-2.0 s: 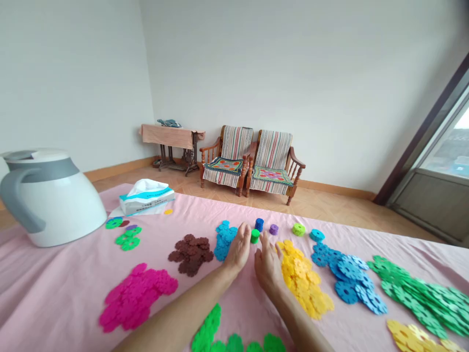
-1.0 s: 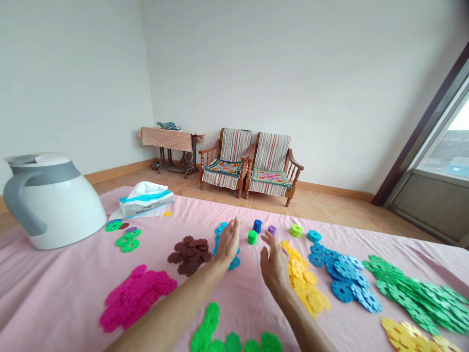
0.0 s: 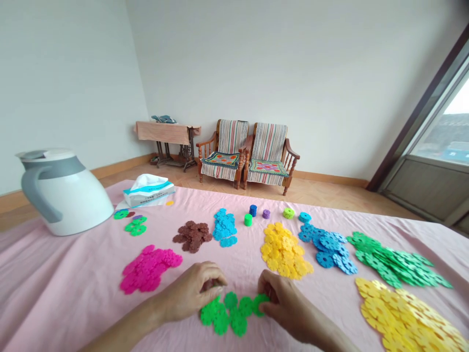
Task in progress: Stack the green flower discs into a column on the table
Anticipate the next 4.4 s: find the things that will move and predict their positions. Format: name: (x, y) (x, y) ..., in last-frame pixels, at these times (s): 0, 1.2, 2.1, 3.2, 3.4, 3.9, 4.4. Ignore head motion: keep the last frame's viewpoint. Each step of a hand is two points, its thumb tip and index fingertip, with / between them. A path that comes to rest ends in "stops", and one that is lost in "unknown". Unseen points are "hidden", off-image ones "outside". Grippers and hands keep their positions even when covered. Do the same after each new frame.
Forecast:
pile of small green flower discs: (233, 311) (232, 313) (268, 311) stops
pile of light blue flower discs: (224, 227) (224, 227) hidden (225, 261) (225, 275) (219, 282) (219, 282)
left hand: (221, 290)/(228, 292) (212, 324)/(220, 313) unknown
right hand: (270, 306)/(264, 301) (260, 325)/(245, 304) (285, 272)/(281, 272) (283, 281)/(275, 276) (283, 281)/(275, 276) (282, 277)/(274, 277) (277, 272)/(271, 275)

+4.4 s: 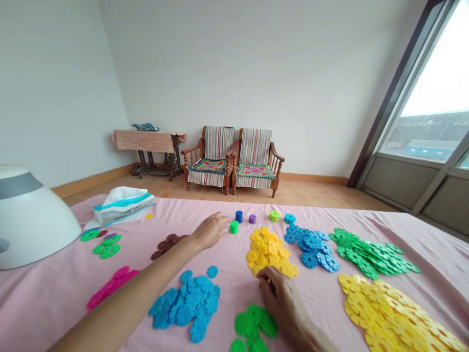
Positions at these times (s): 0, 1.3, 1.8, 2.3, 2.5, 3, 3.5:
left hand: (228, 231)/(234, 224) (239, 225)/(237, 225) (240, 229)/(238, 222) (234, 228)/(240, 223) (234, 228)/(238, 220) (223, 236)/(229, 234) (197, 296)/(206, 296)
right hand: (264, 281)/(257, 284) (263, 281)/(257, 284) (263, 280)/(257, 284) (263, 279)/(257, 284) (263, 280)/(257, 284) (253, 254)/(243, 252) (258, 332)/(238, 312)

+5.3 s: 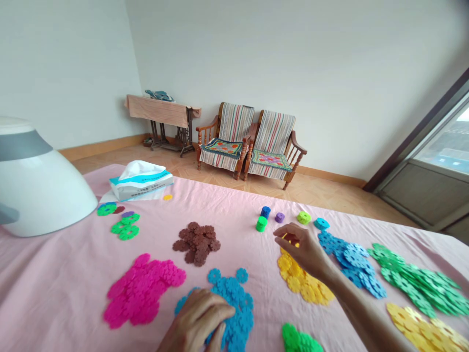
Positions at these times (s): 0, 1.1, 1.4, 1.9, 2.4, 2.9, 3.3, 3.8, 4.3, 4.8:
pile of small green flower discs: (300, 341) outside (292, 351) stops
green flower disc: hidden outside outside outside (264, 327) (248, 228) (255, 233) (255, 233) (255, 233) hidden
green flower disc: hidden hidden hidden hidden hidden hidden (279, 313) (282, 314) (285, 316) (250, 229)
left hand: (221, 323)/(236, 318) outside outside outside (255, 321)/(264, 315) (247, 229)/(249, 227) (266, 267)/(268, 262) (282, 328)/(289, 322) (284, 329)/(290, 318) (252, 234)/(249, 229)
right hand: (277, 240)/(275, 238) (296, 338)/(290, 328) (289, 327)/(280, 309) (292, 322)/(285, 294) (288, 317)/(281, 292) (298, 292)/(289, 296) stops

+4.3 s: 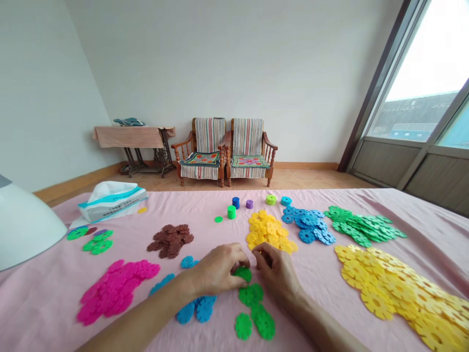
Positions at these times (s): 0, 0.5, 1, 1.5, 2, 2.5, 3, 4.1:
green flower disc: (243, 274) (217, 218) (218, 217) (216, 218) (216, 218) hidden hidden hidden
green flower disc: hidden (243, 275) (243, 275) (243, 275) (244, 273) (222, 224) (216, 218) (218, 218)
left hand: (244, 285)/(249, 275) (220, 222)/(218, 219) (219, 221)/(219, 218) (220, 224)/(220, 218) (243, 283)/(247, 275) (223, 233)/(223, 225) (216, 222)/(215, 217) (234, 258)/(237, 249)

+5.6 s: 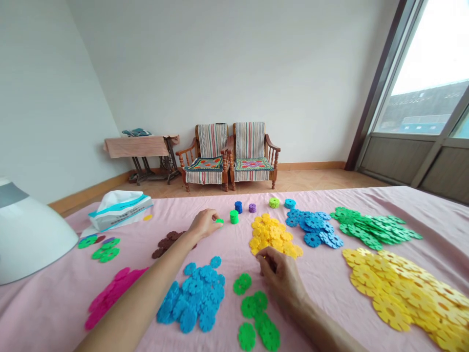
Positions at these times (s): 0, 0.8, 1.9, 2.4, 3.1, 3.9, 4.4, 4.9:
green flower disc: (245, 280) (245, 280) (218, 222) (219, 223) (219, 223) (219, 223) (219, 223) hidden
green flower disc: (239, 287) (239, 287) (239, 287) (239, 287) (239, 287) (239, 287) (235, 264) (218, 222)
left hand: (220, 225)/(219, 222) (239, 265)/(240, 257) (217, 223)/(218, 215) (217, 226)/(222, 219) (219, 227)/(228, 225) (236, 293)/(245, 281) (230, 268)/(236, 262) (218, 224)/(219, 221)
right hand: (261, 258)/(256, 265) (271, 247)/(267, 248) (268, 248)/(265, 253) (268, 248)/(264, 254) (266, 248)/(264, 255) stops

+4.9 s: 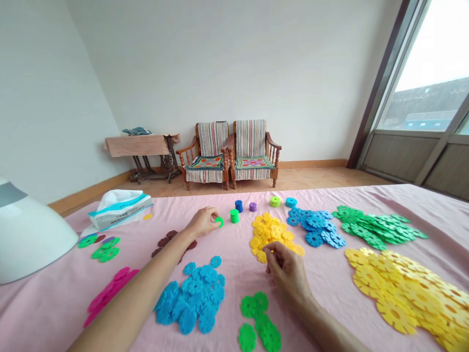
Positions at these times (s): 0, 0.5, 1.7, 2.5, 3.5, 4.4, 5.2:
green flower disc: (248, 306) (248, 306) (242, 278) (219, 220) (220, 222) hidden hidden
green flower disc: hidden hidden (253, 304) (253, 304) (253, 304) (219, 221) (220, 223)
left hand: (218, 223)/(219, 220) (220, 224)/(221, 222) (237, 286)/(247, 280) (218, 223)/(221, 221) (253, 323)/(256, 305) (218, 224)/(219, 220) (224, 245)/(226, 246)
right hand: (266, 250)/(263, 257) (266, 250)/(263, 257) (267, 250)/(264, 257) (266, 250)/(263, 258) (267, 250)/(264, 256) (267, 250)/(263, 257) (290, 235)/(283, 242)

